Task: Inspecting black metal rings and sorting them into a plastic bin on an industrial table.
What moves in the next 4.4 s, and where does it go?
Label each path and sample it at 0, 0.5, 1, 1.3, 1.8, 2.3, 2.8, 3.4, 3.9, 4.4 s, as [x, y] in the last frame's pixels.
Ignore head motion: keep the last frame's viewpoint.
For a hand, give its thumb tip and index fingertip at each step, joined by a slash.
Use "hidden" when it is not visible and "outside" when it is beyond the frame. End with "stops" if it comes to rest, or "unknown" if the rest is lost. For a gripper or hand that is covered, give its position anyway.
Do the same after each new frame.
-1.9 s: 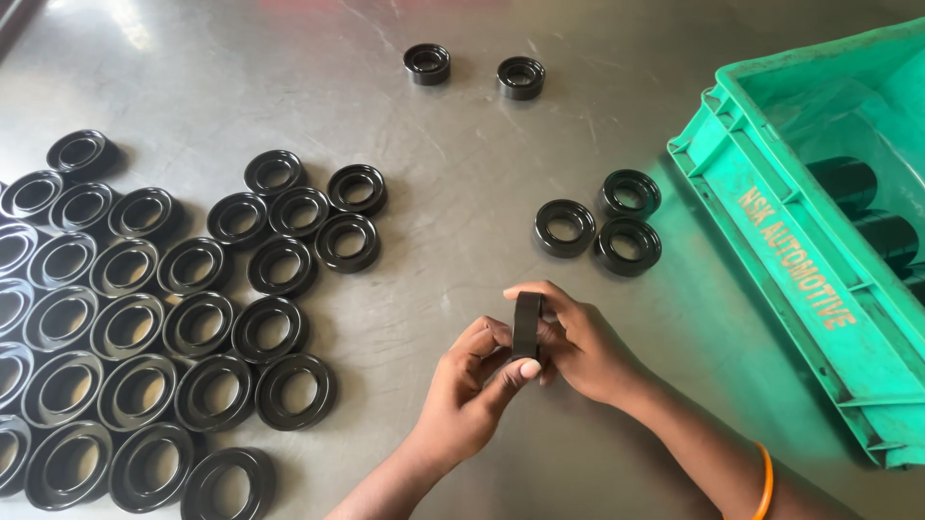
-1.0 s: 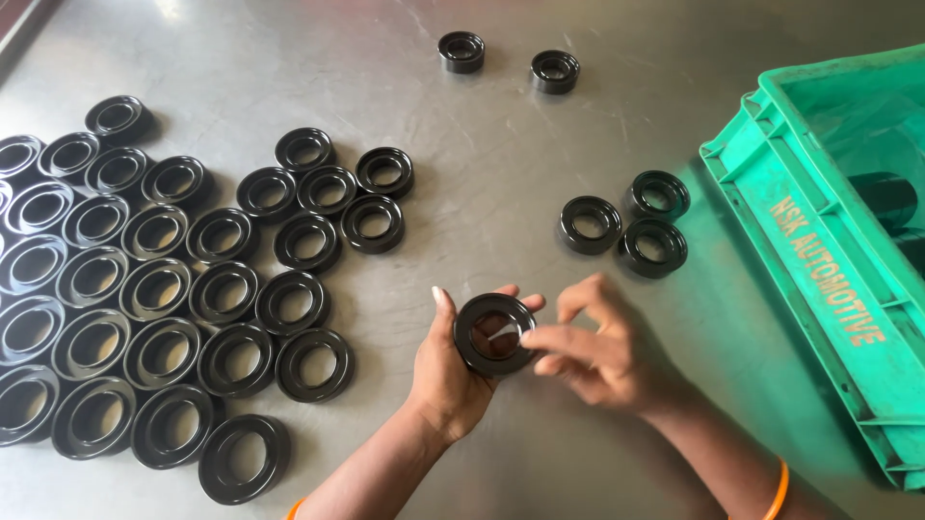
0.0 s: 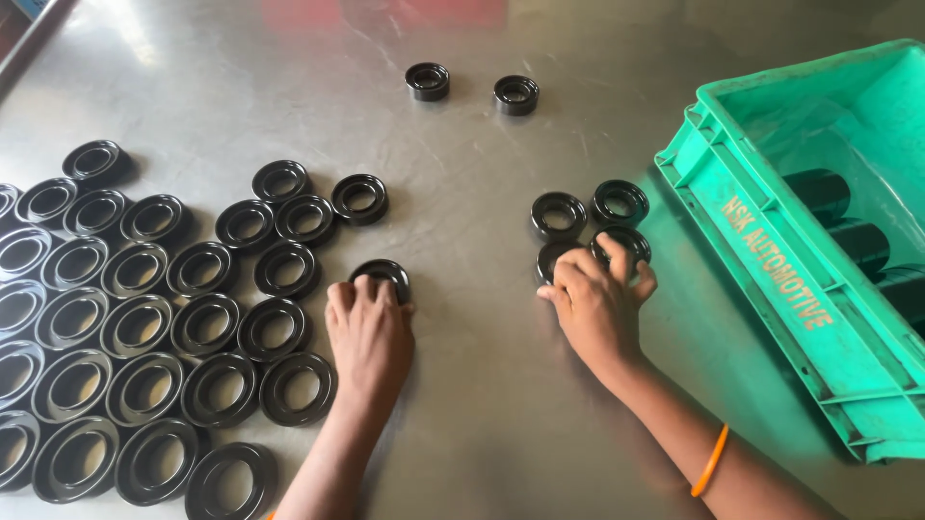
black metal ring: [379, 285] [522, 326] [524, 330] [525, 332] [522, 345] [462, 343] [474, 351] [615, 331] [629, 311] [643, 291]
black metal ring: [358, 198] [358, 198] [358, 198] [358, 198] [358, 198] [358, 198] [358, 198] [357, 205] [436, 263] [532, 337]
left hand: [411, 307]/[389, 290] [522, 358]/[517, 352] [531, 365]/[523, 356] [535, 370]/[528, 358] [523, 364]/[521, 355] [401, 313]/[467, 305] [418, 316]/[480, 324] [386, 245]/[369, 212] [446, 276]/[433, 281] [537, 372]/[534, 364]
right hand: [542, 292]/[562, 291] [520, 325]/[507, 294] [528, 330]/[510, 293] [525, 328]/[509, 291] [524, 324]/[505, 293] [484, 384]/[459, 361] [459, 404]/[472, 325] [598, 369]/[624, 360] [581, 306]/[592, 286] [537, 324]/[517, 294]

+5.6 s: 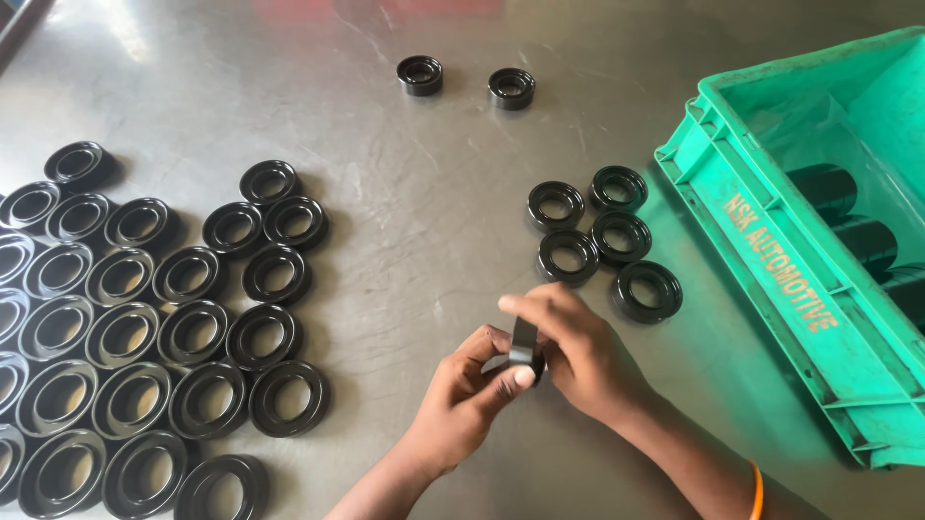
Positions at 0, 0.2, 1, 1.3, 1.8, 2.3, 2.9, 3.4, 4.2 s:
black metal ring: [525, 348] [506, 325] [491, 354] [558, 316] [586, 308] [596, 308] stops
black metal ring: [276, 274] [276, 274] [276, 274] [276, 274] [274, 273] [508, 330] [535, 348] [529, 355] [476, 354]
left hand: [525, 368]/[525, 363] [464, 319]/[505, 326] [453, 308]/[492, 327] [327, 291]/[292, 270] [305, 300]/[275, 283] [511, 364]/[503, 353] [536, 388]/[543, 372] [535, 386]/[544, 369] [419, 315]/[492, 315]
right hand: [537, 335]/[513, 293] [527, 333]/[510, 309] [487, 406]/[495, 379] [541, 356]/[573, 346] [554, 314]/[575, 308] [522, 337]/[502, 318] [540, 342]/[516, 305] [539, 344]/[509, 311] [492, 395]/[473, 356]

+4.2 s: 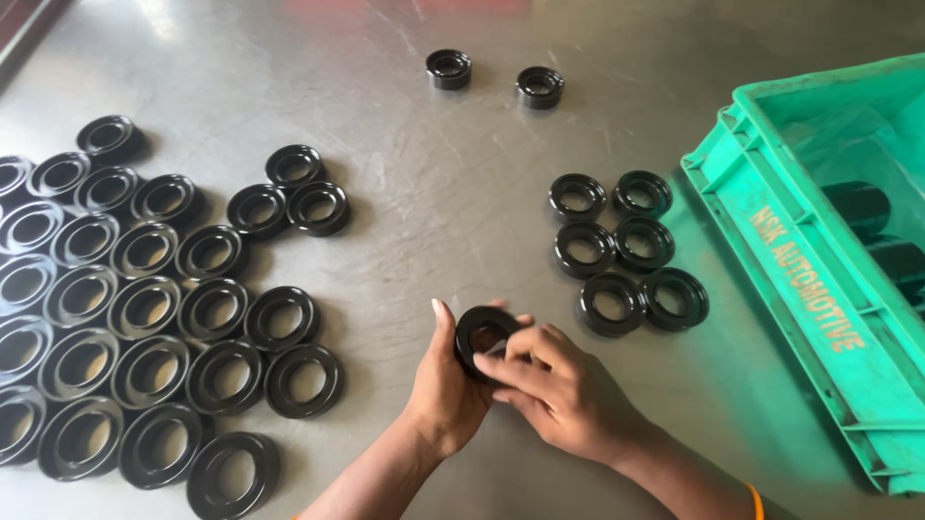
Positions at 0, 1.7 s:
left hand: [434, 301]/[506, 305] outside/[663, 455]
right hand: [504, 382]/[487, 343] [622, 206]/[645, 196]

